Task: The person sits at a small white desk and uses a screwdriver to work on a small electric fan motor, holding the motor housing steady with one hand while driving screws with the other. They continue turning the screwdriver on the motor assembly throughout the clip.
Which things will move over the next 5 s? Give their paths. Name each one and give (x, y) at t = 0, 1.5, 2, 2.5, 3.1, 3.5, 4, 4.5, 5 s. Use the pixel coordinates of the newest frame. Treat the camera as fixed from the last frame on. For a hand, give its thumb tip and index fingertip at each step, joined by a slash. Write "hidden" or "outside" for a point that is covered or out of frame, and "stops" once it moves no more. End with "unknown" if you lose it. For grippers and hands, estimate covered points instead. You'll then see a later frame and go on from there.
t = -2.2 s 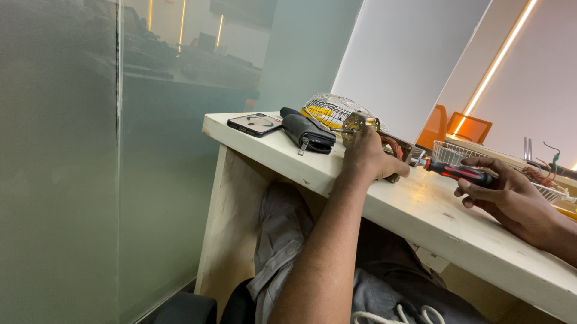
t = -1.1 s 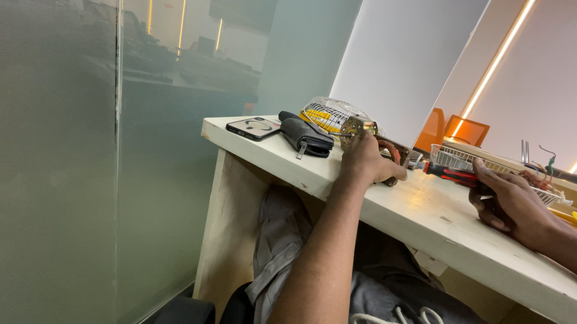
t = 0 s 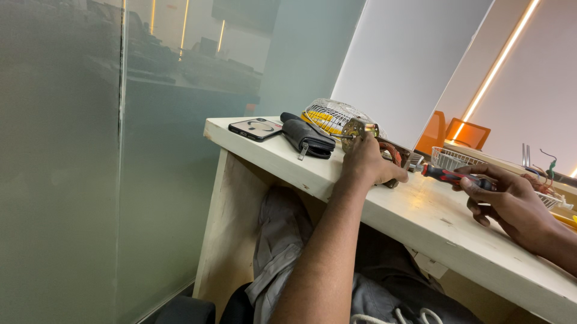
left hand: (405, 181)/(368, 137) (403, 180)/(391, 166) (405, 179)/(369, 138) (404, 180)/(367, 134) (404, 180)/(367, 137) stops
right hand: (464, 180)/(460, 179) (461, 183)/(451, 181) (474, 176)/(466, 196) (457, 183)/(456, 175) (481, 170)/(461, 184) (473, 170)/(462, 183) (467, 185)/(461, 176) (475, 170)/(463, 187) (473, 175)/(460, 189)

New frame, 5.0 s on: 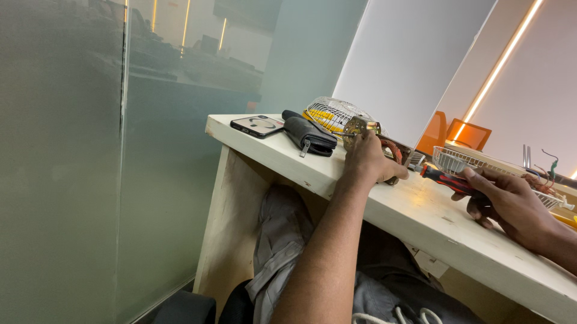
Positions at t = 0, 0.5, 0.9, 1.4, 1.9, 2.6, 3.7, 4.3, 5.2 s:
right hand: (474, 174)/(460, 188) (465, 178)/(463, 177) (477, 173)/(465, 191) (476, 172)/(460, 190) (469, 179)/(460, 180) (461, 178)/(469, 196) (467, 173)/(457, 201) (465, 171)/(455, 196) (460, 178)/(451, 187)

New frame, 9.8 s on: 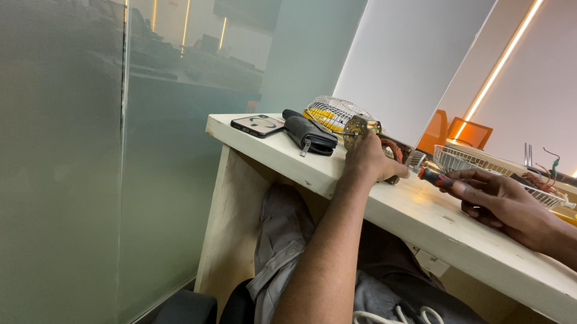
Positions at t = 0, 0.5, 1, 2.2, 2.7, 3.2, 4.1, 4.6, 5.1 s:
left hand: (406, 177)/(381, 146) (407, 177)/(371, 136) (407, 177)/(372, 138) (407, 178)/(370, 135) (407, 178)/(371, 135) (406, 178)/(369, 133) (407, 177)/(375, 141) (406, 176)/(375, 141) (407, 177)/(369, 134)
right hand: (462, 187)/(457, 187) (462, 185)/(454, 189) (451, 194)/(449, 184) (454, 190)/(451, 191) (445, 197)/(447, 189) (461, 180)/(453, 187) (447, 190)/(445, 180) (445, 187)/(442, 180) (456, 179)/(460, 195)

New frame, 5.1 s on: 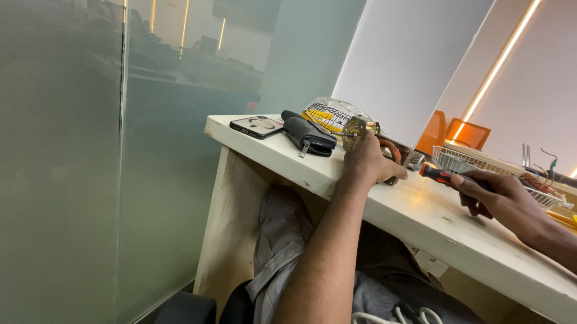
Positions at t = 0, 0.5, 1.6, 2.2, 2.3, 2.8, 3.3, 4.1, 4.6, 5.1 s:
right hand: (455, 180)/(459, 195) (450, 197)/(460, 187) (450, 192)/(458, 189) (445, 190)/(451, 192) (448, 184)/(455, 200) (447, 188)/(453, 198) (444, 194)/(452, 193) (458, 179)/(460, 196) (448, 194)/(453, 191) (443, 196)/(458, 177)

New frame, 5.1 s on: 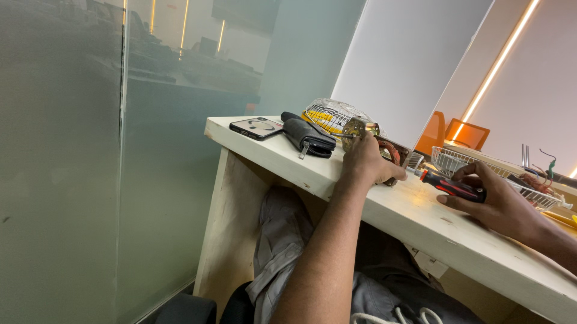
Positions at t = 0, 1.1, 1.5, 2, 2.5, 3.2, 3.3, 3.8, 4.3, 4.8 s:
red and black screwdriver: (443, 184) (442, 181) (437, 184) (440, 181) (440, 181) (441, 180) (439, 178) (440, 178) (434, 169) (434, 171)
right hand: (442, 197)/(457, 177) (455, 178)/(452, 183) (440, 189)/(446, 186) (443, 191)/(444, 184) (435, 192)/(442, 173) (434, 193)/(441, 174) (439, 189)/(438, 175) (428, 189)/(441, 167) (439, 172)/(439, 169) (433, 179)/(429, 163)

